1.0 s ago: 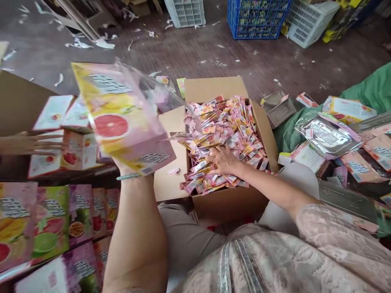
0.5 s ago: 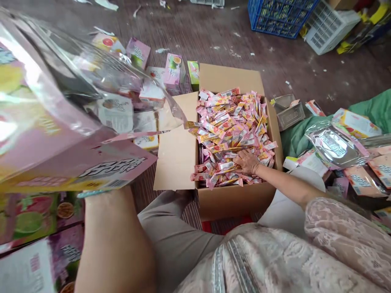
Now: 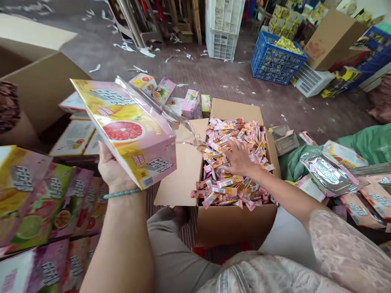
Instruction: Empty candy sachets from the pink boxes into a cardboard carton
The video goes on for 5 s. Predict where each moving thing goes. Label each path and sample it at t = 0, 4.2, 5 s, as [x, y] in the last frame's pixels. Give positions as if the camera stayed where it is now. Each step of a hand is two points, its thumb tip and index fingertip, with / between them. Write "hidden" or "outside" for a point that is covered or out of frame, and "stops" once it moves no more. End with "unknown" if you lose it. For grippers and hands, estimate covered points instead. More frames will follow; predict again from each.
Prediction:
pink and yellow grapefruit candy box: [128, 130] [211, 140] [199, 167]
pile of pink and yellow candy sachets: [233, 163] [247, 177] [247, 177]
left hand: [100, 133]/[119, 117] [188, 133]/[199, 126] [197, 162]/[215, 156]
right hand: [221, 168]/[220, 149] [267, 152]/[264, 148] [220, 237]/[229, 176]

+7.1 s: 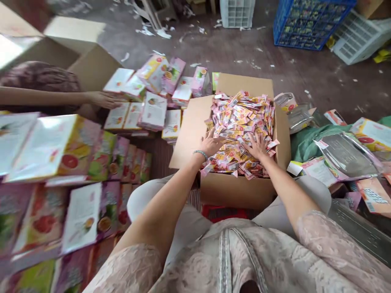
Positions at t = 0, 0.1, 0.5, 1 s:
pile of pink and yellow candy sachets: [240, 134] [240, 136] [233, 143] [233, 143]
left hand: [223, 142]/[223, 139] [216, 149]/[216, 143] outside unknown
right hand: [242, 144]/[247, 136] [243, 144]/[248, 136] [225, 167]/[225, 154] [223, 165]/[229, 150]

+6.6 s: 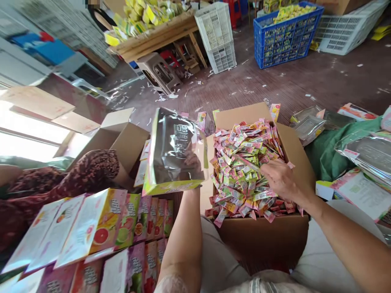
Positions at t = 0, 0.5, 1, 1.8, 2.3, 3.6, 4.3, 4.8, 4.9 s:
green and pink guava candy box: [174, 152] [226, 154] [255, 111] [289, 100] stops
left hand: [184, 148]/[195, 150] [212, 155]/[215, 146] [230, 161]/[221, 147] [243, 186]/[241, 177] [247, 200]/[250, 191] [250, 208]/[242, 182] [251, 209]/[243, 180] [250, 194]/[238, 166] [251, 193]/[240, 166]
right hand: [263, 169]/[265, 178] [233, 191]/[254, 144] [270, 148]/[287, 113] [269, 183]/[257, 179] [285, 194]/[279, 180] [277, 182]/[289, 176] [243, 165]/[248, 155] [247, 186]/[245, 179] [243, 175]/[242, 173]

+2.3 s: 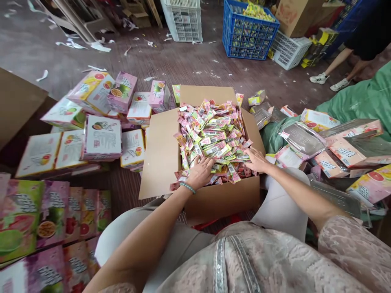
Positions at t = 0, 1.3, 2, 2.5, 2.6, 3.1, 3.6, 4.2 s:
left hand: [213, 171]/[216, 164] [215, 180]/[207, 158] [215, 180]/[209, 156] [215, 167]/[204, 143] [216, 167]/[206, 143] [217, 162]/[207, 143] [218, 159]/[207, 144] [217, 175]/[210, 151]
right hand: [243, 164]/[240, 154] [238, 157]/[246, 153] [211, 138]/[215, 131] [212, 160]/[210, 155] [210, 148]/[208, 148] [200, 124]/[203, 115] [207, 121]/[207, 115] [210, 138]/[208, 123]

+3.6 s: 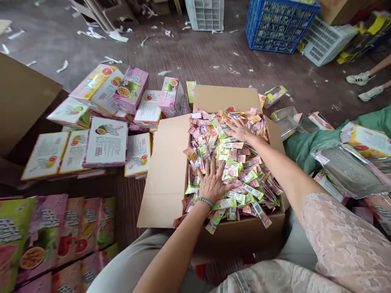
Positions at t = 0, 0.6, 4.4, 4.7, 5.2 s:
pile of green and pink candy sachets: [228, 167] [226, 170] [232, 150] stops
left hand: [234, 181]/[222, 160] [233, 205]/[226, 173] [214, 199]/[207, 182] [217, 179]/[207, 163] [228, 159]/[222, 143]
right hand: [224, 130]/[225, 123] [227, 155]/[226, 135] [255, 101]/[254, 117] [237, 141]/[239, 129] [284, 139]/[276, 141]

